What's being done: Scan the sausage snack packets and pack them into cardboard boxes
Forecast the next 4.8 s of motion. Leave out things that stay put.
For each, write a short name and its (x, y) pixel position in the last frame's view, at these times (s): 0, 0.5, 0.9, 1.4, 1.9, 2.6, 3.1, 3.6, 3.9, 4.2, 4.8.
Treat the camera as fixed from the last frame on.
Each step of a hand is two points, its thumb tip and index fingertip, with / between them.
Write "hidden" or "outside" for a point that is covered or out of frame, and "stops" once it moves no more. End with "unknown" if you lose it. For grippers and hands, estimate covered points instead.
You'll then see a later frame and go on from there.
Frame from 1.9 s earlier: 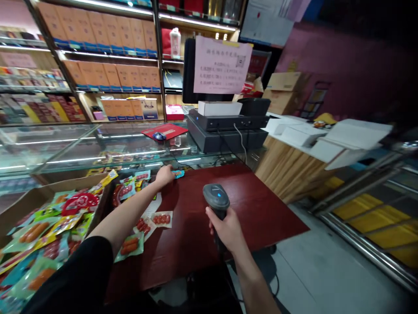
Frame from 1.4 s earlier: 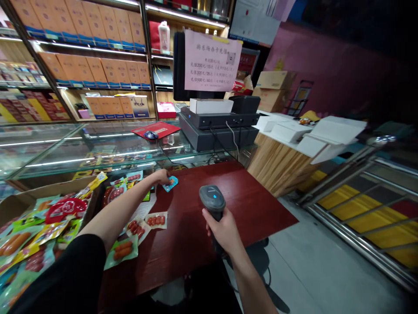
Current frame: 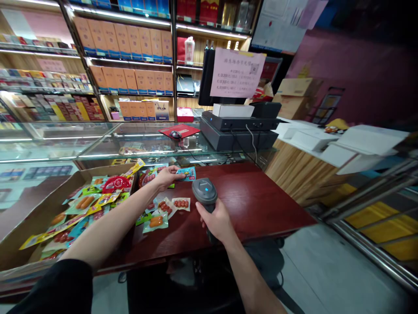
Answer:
gray handheld barcode scanner: (205, 193) (206, 192) (204, 190) (182, 190) (213, 191) (215, 196) (214, 195) (207, 193) stops
blue sausage snack packet: (187, 174) (187, 174) (171, 168) hidden hidden hidden hidden hidden hidden hidden hidden
yellow-backed sausage snack packet: (181, 204) (181, 204) (181, 204) (181, 204) (181, 204) (186, 203) (188, 180) (188, 175) (189, 175) (189, 175) (180, 169)
left hand: (188, 177)/(180, 173) (188, 177)/(180, 173) (175, 170)/(166, 167) (107, 168)/(98, 169) (189, 175)/(182, 173) (179, 208)/(185, 201) (190, 182)/(188, 180) (189, 175)/(183, 173) (189, 176)/(185, 173) (189, 177)/(183, 173) (181, 170)/(175, 167)
right hand: (197, 203)/(200, 205) (197, 202)/(202, 205) (193, 200)/(198, 205) (173, 200)/(179, 203) (204, 199)/(209, 205) (207, 205)/(211, 209) (205, 205)/(210, 208) (198, 203)/(204, 206) stops

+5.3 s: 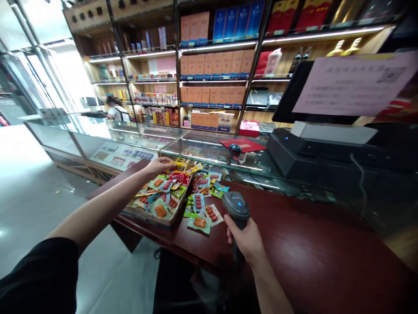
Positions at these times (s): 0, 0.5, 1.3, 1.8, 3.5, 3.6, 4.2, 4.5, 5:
gray handheld barcode scanner: (236, 207) (250, 209) (293, 230) (285, 233) (276, 222) (275, 219) (224, 199) (245, 205) (269, 220)
blue sausage snack packet: (221, 188) (221, 188) (224, 190) (239, 212) (257, 195) (253, 188) hidden hidden hidden
left hand: (178, 166)/(173, 164) (201, 169)/(196, 167) (219, 191)/(222, 190) (238, 211)/(244, 201) (260, 194)/(253, 190) (256, 188)/(249, 184) (176, 164)/(171, 164) (212, 182)/(212, 182) (218, 200)/(224, 191)
right hand: (223, 214)/(228, 221) (236, 216)/(241, 223) (277, 233)/(280, 243) (271, 236)/(274, 244) (264, 226)/(268, 234) (261, 224)/(266, 232) (213, 207)/(216, 208) (232, 212)/(237, 218) (256, 222)/(259, 232)

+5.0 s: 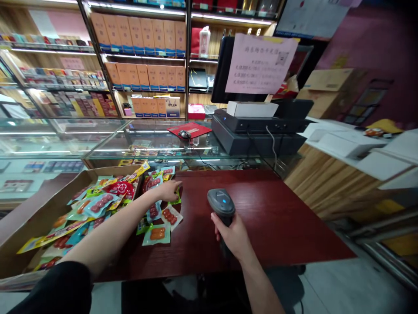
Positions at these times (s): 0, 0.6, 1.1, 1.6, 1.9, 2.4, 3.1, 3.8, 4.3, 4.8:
gray handheld barcode scanner: (221, 204) (218, 207) (215, 210) (212, 210) (211, 210) (213, 210) (205, 205) (237, 211) (234, 209) (237, 211)
lime green snack packet: (176, 198) (181, 200) (191, 179) (193, 180) (194, 180) (188, 175) (130, 192) (60, 213) stops
left hand: (175, 196)/(181, 183) (181, 196)/(182, 191) (189, 177)/(187, 175) (192, 180)/(188, 175) (192, 180)/(188, 175) (185, 175)/(182, 171) unknown
right hand: (211, 213)/(215, 219) (209, 218)/(214, 222) (206, 221)/(212, 225) (202, 222)/(207, 225) (202, 222)/(207, 225) (202, 222)/(208, 226) (193, 217)/(199, 221) (225, 219)/(229, 225) (222, 218)/(226, 226) (226, 221)/(230, 226)

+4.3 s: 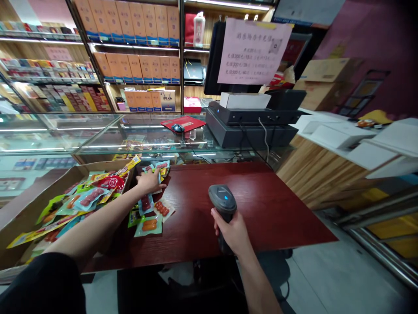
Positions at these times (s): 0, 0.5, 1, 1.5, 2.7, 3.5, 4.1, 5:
gray handheld barcode scanner: (223, 200) (226, 201) (211, 199) (196, 199) (192, 199) (183, 193) (218, 195) (208, 195)
blue sausage snack packet: hidden (184, 180) (171, 165) (176, 166) (175, 164) (126, 176) (79, 187) (79, 187)
large red curved sausage packet: hidden hidden (164, 187) (164, 187) (164, 187) (164, 187) (164, 187) (165, 168)
yellow-backed sausage snack packet: hidden (195, 187) (196, 200) stops
left hand: (169, 186)/(160, 169) (188, 193)/(186, 181) (175, 163)/(173, 171) (180, 171)/(176, 167) (177, 166)/(175, 161) (115, 166)/(114, 162) (176, 174)/(175, 174) (170, 174)/(168, 169)
right hand: (211, 208)/(216, 216) (214, 211)/(219, 216) (200, 209)/(205, 212) (186, 210)/(189, 209) (182, 210)/(188, 210) (172, 206)/(180, 208) (207, 205)/(213, 210) (197, 205)/(203, 209)

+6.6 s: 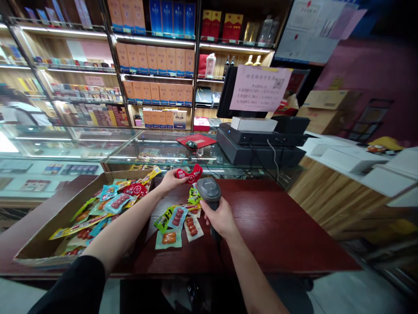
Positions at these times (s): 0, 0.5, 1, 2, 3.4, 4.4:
gray handheld barcode scanner: (208, 191) (194, 191) (191, 195) (233, 210) (204, 191) (212, 195)
large red curved sausage packet: (189, 174) (139, 172) (122, 187) (78, 224) stops
lime green snack packet: hidden hidden hidden (198, 199) (194, 172) (180, 167)
left hand: (189, 179)/(184, 178) (142, 177)/(137, 175) unknown
right hand: (199, 201)/(204, 202) (184, 204)/(190, 206) (181, 207)/(187, 210) (224, 217)/(227, 220) (195, 201)/(198, 198) (199, 206)/(204, 209)

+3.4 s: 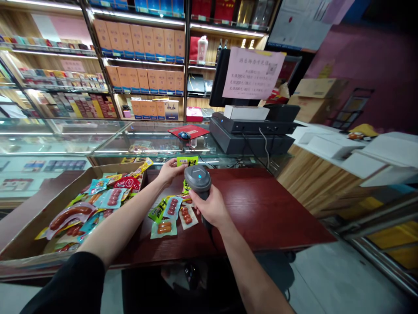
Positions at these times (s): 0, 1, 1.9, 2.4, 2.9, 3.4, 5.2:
gray handheld barcode scanner: (198, 181) (206, 184) (218, 188) (245, 197) (241, 201) (236, 204) (193, 187)
lime green snack packet: (187, 162) (174, 157) hidden hidden hidden hidden hidden
yellow-backed sausage snack packet: (212, 199) (212, 199) (212, 199) (212, 199) (212, 199) (211, 199) (120, 165)
left hand: (188, 165)/(185, 162) (175, 161)/(170, 157) (166, 163)/(159, 160) (211, 184)/(207, 182) unknown
right hand: (190, 191)/(192, 188) (193, 195)/(199, 198) (206, 197)/(210, 202) (235, 203)/(237, 210) (232, 207)/(235, 214) (226, 211)/(230, 217) (181, 198)/(188, 201)

